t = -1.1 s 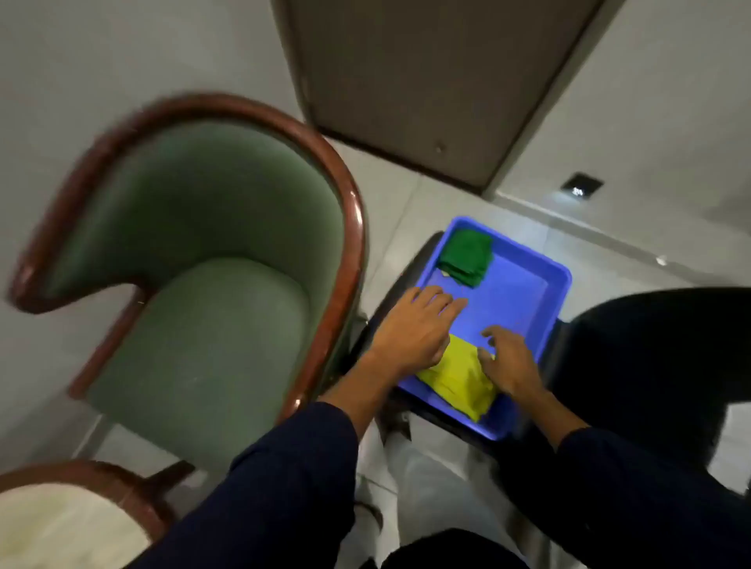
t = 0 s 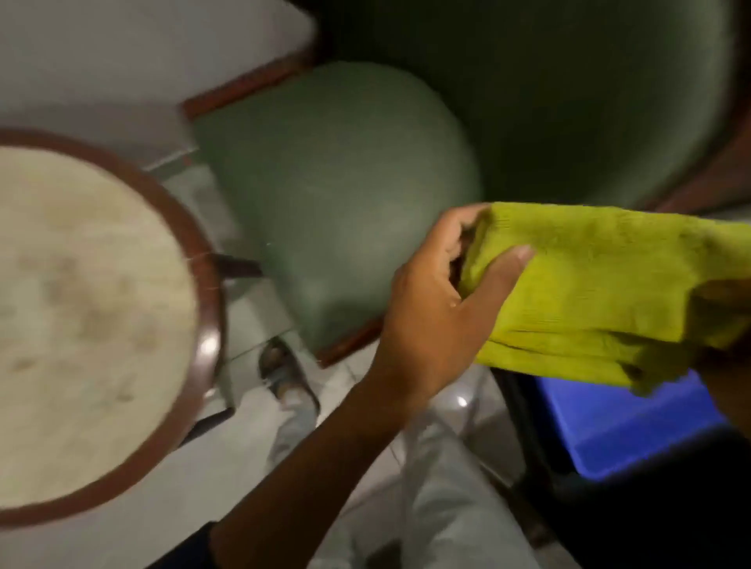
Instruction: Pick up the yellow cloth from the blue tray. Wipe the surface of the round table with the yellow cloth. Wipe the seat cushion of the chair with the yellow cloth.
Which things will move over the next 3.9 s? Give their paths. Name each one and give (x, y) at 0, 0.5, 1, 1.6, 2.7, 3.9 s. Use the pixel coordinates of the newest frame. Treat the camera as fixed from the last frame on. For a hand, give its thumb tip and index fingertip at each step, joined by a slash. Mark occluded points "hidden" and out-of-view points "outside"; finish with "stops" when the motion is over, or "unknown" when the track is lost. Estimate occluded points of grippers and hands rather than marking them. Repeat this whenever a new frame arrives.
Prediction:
yellow cloth: (610, 293) (177, 328) (185, 266) (128, 282) (389, 196) (249, 179)
left hand: (526, 252)/(511, 226) (130, 337)/(124, 330) (65, 286)/(30, 265) (31, 286)/(22, 267) (202, 207)/(177, 178) (185, 195)/(162, 172)
right hand: (692, 270)/(672, 259) (205, 301)/(220, 278) (138, 254)/(191, 229) (96, 313)/(80, 272) (373, 198)/(404, 179) (230, 198)/(220, 166)

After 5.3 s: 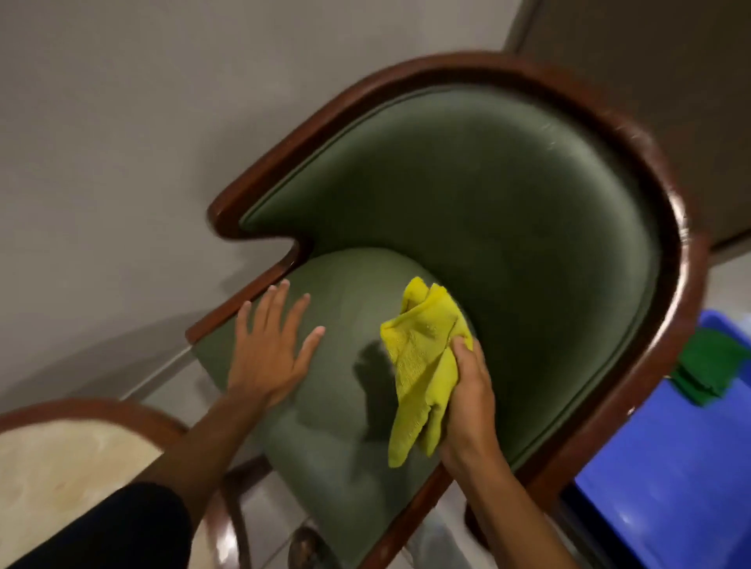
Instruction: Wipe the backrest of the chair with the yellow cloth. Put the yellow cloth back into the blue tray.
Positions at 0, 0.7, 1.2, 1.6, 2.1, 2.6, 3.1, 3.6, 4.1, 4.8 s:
yellow cloth: (425, 364) (666, 193) (440, 76) (595, 183) (567, 149) (464, 123) outside (478, 73) (666, 204) (729, 427)
left hand: (317, 328)/(302, 298) (371, 125)/(368, 75) (368, 119)/(365, 78) (371, 119)/(368, 75) (373, 123)/(368, 76) (375, 118)/(370, 74) (371, 121)/(365, 76) (372, 123)/(366, 79) (386, 124)/(367, 78) outside/(712, 365)
right hand: (452, 334)/(443, 321) (639, 207)/(685, 170) (418, 109)/(417, 68) (567, 216)/(578, 172) (542, 175)/(560, 145) (471, 157)/(456, 134) (732, 191)/outside (463, 98)/(447, 61) (646, 204)/(686, 173) outside/(722, 433)

